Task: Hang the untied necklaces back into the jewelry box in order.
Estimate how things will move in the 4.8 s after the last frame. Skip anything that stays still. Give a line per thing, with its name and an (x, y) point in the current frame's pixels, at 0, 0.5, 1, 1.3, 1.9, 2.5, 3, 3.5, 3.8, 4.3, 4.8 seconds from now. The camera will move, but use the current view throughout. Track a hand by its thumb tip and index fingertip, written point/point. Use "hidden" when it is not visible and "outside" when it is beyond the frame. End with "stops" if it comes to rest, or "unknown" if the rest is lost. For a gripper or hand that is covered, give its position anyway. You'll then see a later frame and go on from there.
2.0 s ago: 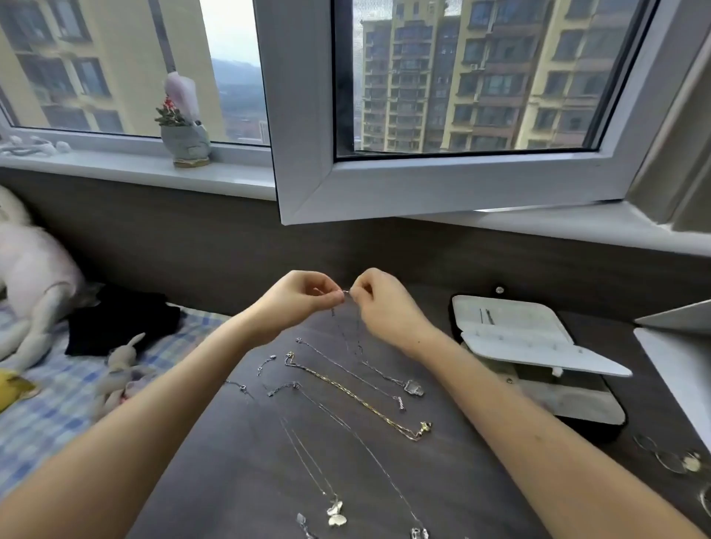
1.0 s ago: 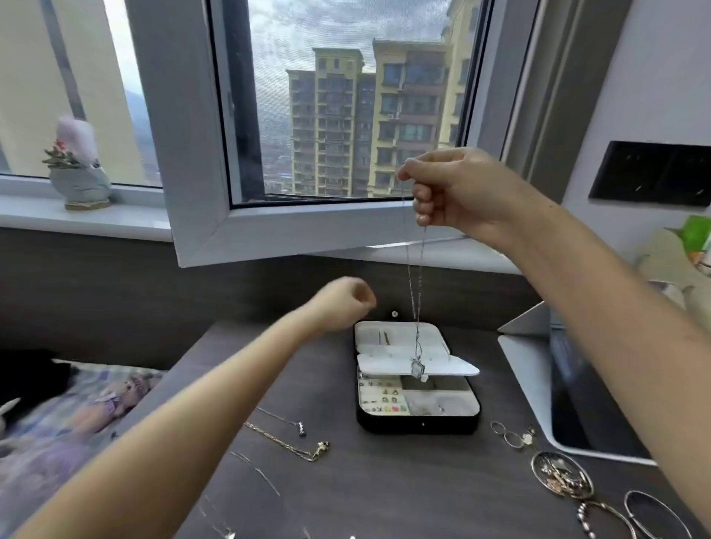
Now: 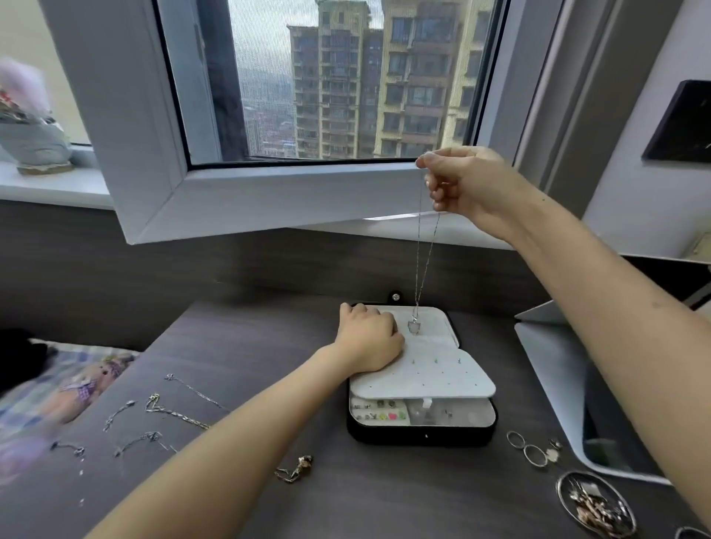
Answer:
silver necklace with clear pendant: (420, 272) (423, 287) (421, 308) (410, 311) (406, 305) (403, 304) (405, 296) (400, 319) (396, 337) stops
gold necklace: (202, 426) (202, 426) (202, 426) (202, 426) (202, 426) (202, 426) (202, 426) (202, 426) (202, 426) (256, 482) (278, 465)
black jewelry box with white lining: (420, 378) (418, 362) (419, 365) (417, 363) (415, 361) (414, 360) (414, 362) (418, 378) (412, 388) stops
left hand: (397, 326)/(386, 332) (390, 334)/(391, 332) (393, 340)/(392, 334) (388, 337)/(391, 333) (384, 341)/(391, 334) (385, 336)/(395, 334) (385, 336)/(393, 333) (384, 324)/(391, 330) (324, 333)/(350, 323) (266, 453)/(274, 435) (280, 460)/(286, 456)
right hand: (418, 160)/(414, 164) (428, 174)/(418, 182) (406, 256)/(403, 264) (398, 275)/(394, 278) (398, 281)/(404, 284) (406, 277)/(424, 280) (396, 294)/(420, 319) (385, 319)/(418, 340) (315, 440)/(326, 446) (336, 515)/(317, 492) (326, 411)/(317, 424)

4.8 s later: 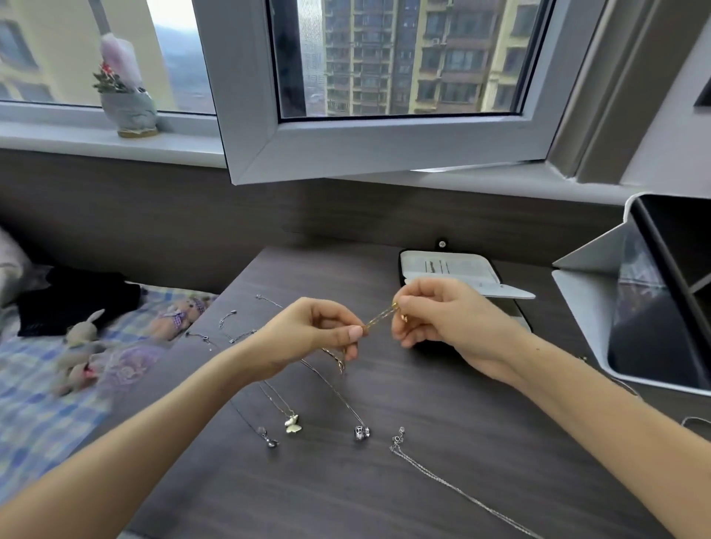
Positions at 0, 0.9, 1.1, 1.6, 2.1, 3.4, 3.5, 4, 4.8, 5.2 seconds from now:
gold necklace: (372, 323) (407, 346) (396, 323) (430, 355) (464, 297) (481, 224) (481, 227) (475, 246) (478, 249) (478, 259)
left hand: (363, 337)/(364, 339) (356, 325)/(348, 333) (319, 275)/(316, 279) (437, 276)/(455, 258) (479, 131)/(489, 137) (455, 271)/(453, 272) (454, 271)/(456, 271) (455, 272)/(457, 272) (463, 267)/(458, 273) (463, 268)/(459, 273)
right hand: (398, 303)/(393, 310) (463, 360)/(484, 366) (477, 381)/(494, 385) (424, 353)/(415, 332) (453, 176)/(451, 208) (485, 134)/(479, 157) (485, 134)/(478, 159) (467, 211)/(475, 223) (477, 221)/(495, 210) (465, 242)/(477, 223)

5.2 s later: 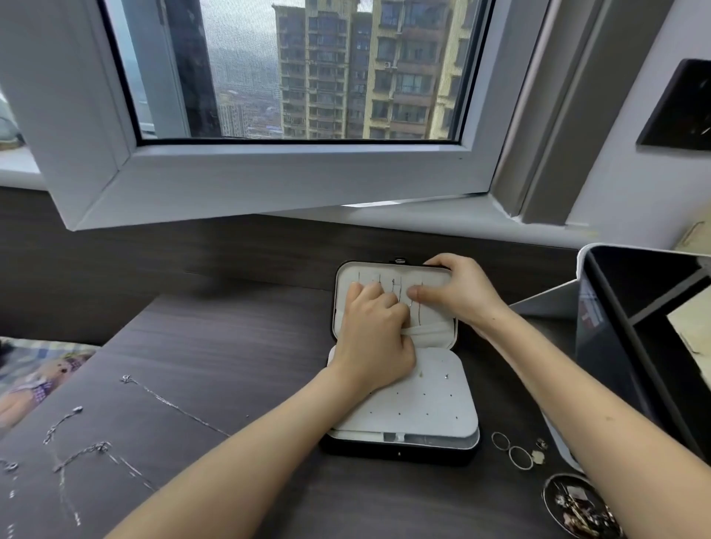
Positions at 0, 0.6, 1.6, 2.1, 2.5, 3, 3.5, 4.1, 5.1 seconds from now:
silver necklace with wide charm pendant: hidden hidden outside outside hidden hidden outside (425, 387) (442, 282)
black jewelry box with white lining: (402, 362) (400, 377) (397, 409) (397, 409) (397, 409) (397, 409) (397, 409) (397, 409) (399, 382)
left hand: (398, 331)/(394, 335) (399, 320)/(389, 330) outside outside outside outside (435, 480)/(410, 470) (376, 206)/(386, 206) (421, 321)/(410, 331)
right hand: (401, 293)/(416, 268) (418, 294)/(433, 273) outside outside outside outside (459, 498)/(482, 523) (373, 192)/(389, 216) (436, 181)/(437, 193)

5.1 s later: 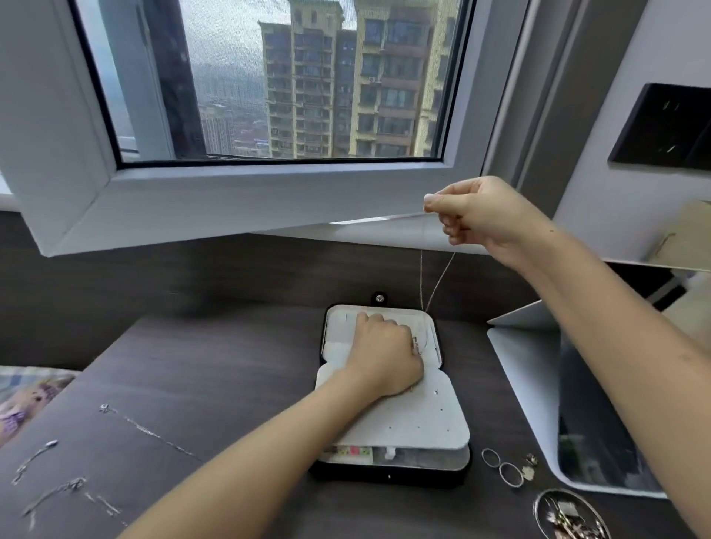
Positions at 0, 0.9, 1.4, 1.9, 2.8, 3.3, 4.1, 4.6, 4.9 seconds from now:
silver necklace with wide charm pendant: (428, 300) (448, 274) (436, 288) (435, 324) (430, 322) (432, 327) (421, 344) (414, 354) (414, 354)
silver necklace with round bead pendant: (102, 501) (102, 501) (102, 501) (102, 501) (102, 501) (102, 501) (102, 501) (102, 501) outside
black jewelry box with white lining: (389, 400) (389, 382) (389, 382) (388, 384) (390, 384) (391, 382) (387, 413) stops
left hand: (409, 337)/(399, 348) (410, 355)/(406, 355) (408, 360)/(406, 356) (411, 353)/(407, 355) (410, 354)/(405, 356) (410, 354)/(409, 353) (340, 302)/(350, 307) (45, 475)/(30, 494) (95, 472)/(77, 469)
right hand: (419, 200)/(420, 212) (442, 164)/(440, 175) (431, 201)/(433, 213) (424, 284)/(425, 294) (423, 290)/(430, 276) (419, 319)/(421, 293) (344, 340)/(344, 340) (153, 501)/(172, 499) (126, 482)/(138, 482)

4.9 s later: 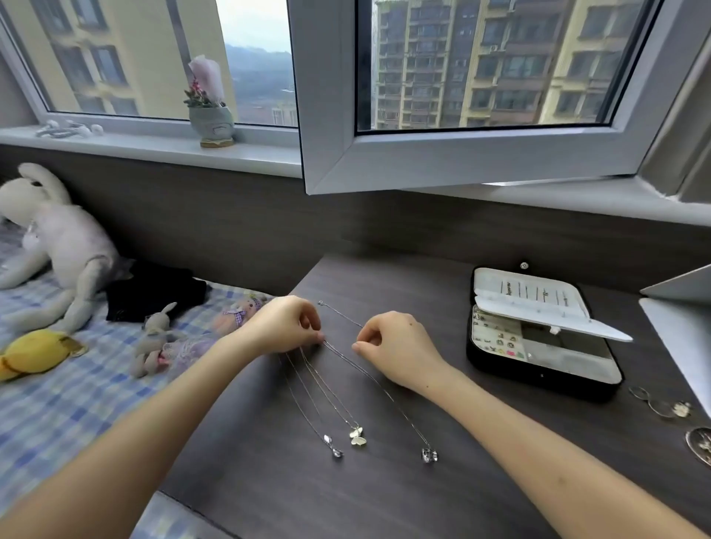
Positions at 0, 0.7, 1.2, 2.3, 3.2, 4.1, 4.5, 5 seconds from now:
silver necklace with round bead pendant: (378, 385) (376, 389) (379, 392) (392, 399) (505, 333) (568, 198) (528, 209) (516, 216)
left hand: (325, 335)/(317, 331) (326, 327)/(323, 327) (352, 325)/(355, 328) (385, 312)/(391, 315) (533, 230)/(517, 260) (478, 281)/(484, 286) (472, 285)/(473, 286) (480, 276)/(485, 279)
right hand: (355, 338)/(357, 343) (321, 335)/(327, 343) (357, 320)/(359, 329) (390, 325)/(393, 332) (488, 266)/(498, 288) (570, 81)/(565, 110) (531, 120)/(530, 141) (522, 132)/(519, 150)

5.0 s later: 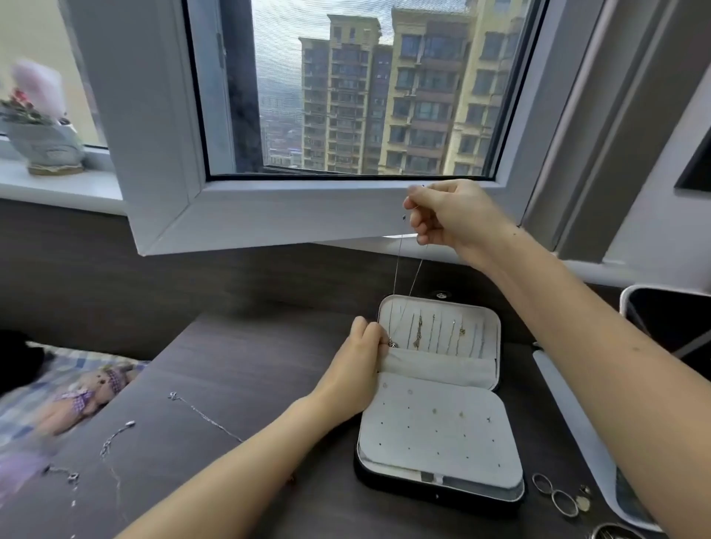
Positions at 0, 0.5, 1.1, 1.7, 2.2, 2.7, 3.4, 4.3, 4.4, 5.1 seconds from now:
silver necklace with round bead pendant: (404, 284) (403, 295) (403, 311) (402, 316) (400, 323) (403, 319) (401, 322) (397, 343) stops
black jewelry box with white lining: (439, 406) (439, 404) (438, 404) (437, 407) (436, 409) (432, 405) (434, 407) (437, 415) (441, 421) (438, 439)
left hand: (377, 344)/(383, 348) (364, 356)/(382, 348) (356, 363)/(379, 356) (359, 366)/(381, 349) (358, 370)/(378, 352) (360, 366)/(381, 349) (358, 368)/(383, 341) (364, 356)/(379, 346) (373, 346)/(383, 340) (101, 413)/(92, 429)
right hand: (406, 187)/(405, 208) (403, 217)/(399, 241) (399, 244)/(396, 267) (385, 275)/(393, 285) (405, 320)/(420, 323) (390, 299)/(405, 286) (382, 320)/(408, 287) (390, 310)/(409, 292) (395, 300)/(412, 291) (196, 474)/(204, 479)

